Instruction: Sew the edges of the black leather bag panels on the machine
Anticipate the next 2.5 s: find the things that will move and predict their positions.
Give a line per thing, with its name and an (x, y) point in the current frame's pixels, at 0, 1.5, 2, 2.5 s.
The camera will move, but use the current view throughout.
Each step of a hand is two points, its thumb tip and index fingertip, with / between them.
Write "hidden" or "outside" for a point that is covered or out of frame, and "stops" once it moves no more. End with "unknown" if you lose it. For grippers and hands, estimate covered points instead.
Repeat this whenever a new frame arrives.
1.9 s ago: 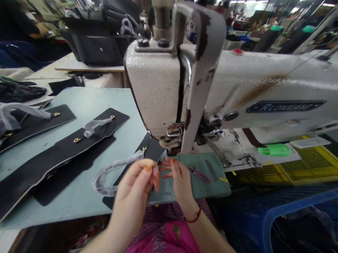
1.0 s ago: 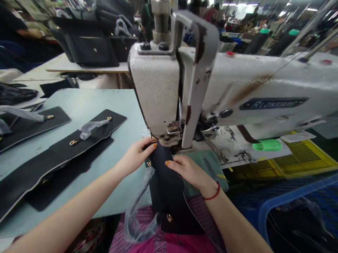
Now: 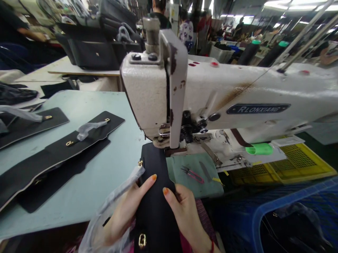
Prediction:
black leather bag panel with wrapped handle: (157, 200) (150, 167) (147, 162) (142, 160)
left hand: (153, 176)/(154, 168) (154, 145)/(155, 142) unknown
right hand: (165, 188)/(166, 200) (163, 152)/(164, 163) (164, 151)/(163, 163) (162, 149)/(160, 161)

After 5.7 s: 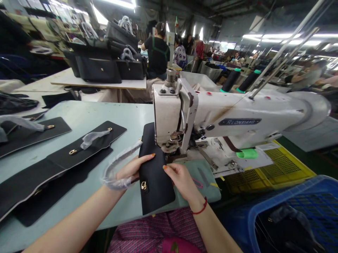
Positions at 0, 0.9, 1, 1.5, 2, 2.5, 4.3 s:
black leather bag panel with wrapped handle: (154, 167) (154, 167) (154, 166) (153, 163) (158, 167) (159, 168) (150, 155)
left hand: (156, 157)/(159, 160) (154, 154)/(157, 155) (154, 155)/(157, 155) (155, 155)/(158, 152) (158, 161)/(157, 153) (160, 161)/(157, 153) (141, 141)/(146, 140)
right hand: (164, 166)/(166, 177) (164, 163)/(169, 174) (164, 163)/(170, 174) (167, 166)/(163, 168) (173, 157)/(175, 164) (174, 157)/(176, 165) (167, 171)/(160, 170)

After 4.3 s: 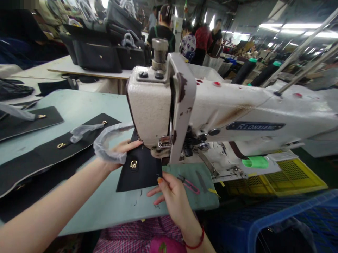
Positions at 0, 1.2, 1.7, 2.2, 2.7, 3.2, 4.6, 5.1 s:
black leather bag panel with wrapped handle: (142, 156) (142, 158) (143, 160) (142, 159) (142, 158) (140, 152) (124, 158) (123, 171)
left hand: (134, 138)/(140, 137) (150, 176)/(149, 178) (151, 177)/(146, 193) (151, 179)/(147, 191) (151, 178)/(150, 184) (151, 165)/(151, 170) (152, 161)/(154, 161) (133, 215)/(131, 202)
right hand: (158, 177)/(152, 173) (156, 179)/(154, 192) (163, 181)/(157, 191) (159, 177)/(159, 193) (158, 174)/(158, 189) (157, 162)/(155, 174) (158, 185)/(157, 194) (163, 165)/(160, 177)

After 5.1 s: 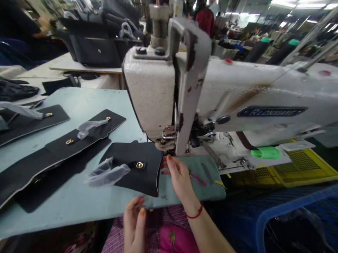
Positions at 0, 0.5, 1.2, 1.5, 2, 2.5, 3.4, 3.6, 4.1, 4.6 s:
black leather bag panel with wrapped handle: (129, 164) (127, 169) (121, 178) (118, 176) (132, 163) (107, 159) (116, 165) (119, 163) (117, 157) (114, 157)
left hand: (142, 205)/(140, 193) (146, 177)/(151, 146) (150, 169)/(152, 146) (151, 167)/(152, 147) (147, 161)/(148, 147) (138, 159)/(144, 152) (139, 144)/(138, 146) (140, 142)/(137, 144) (145, 164)/(139, 172) (160, 151)/(157, 162)
right hand: (169, 158)/(166, 170) (159, 159)/(165, 174) (164, 157)/(172, 169) (166, 160)/(173, 173) (168, 168)/(169, 180) (165, 169)/(160, 183) (164, 156)/(161, 172) (164, 152)/(159, 166) (163, 147)/(157, 161) (164, 159)/(160, 172)

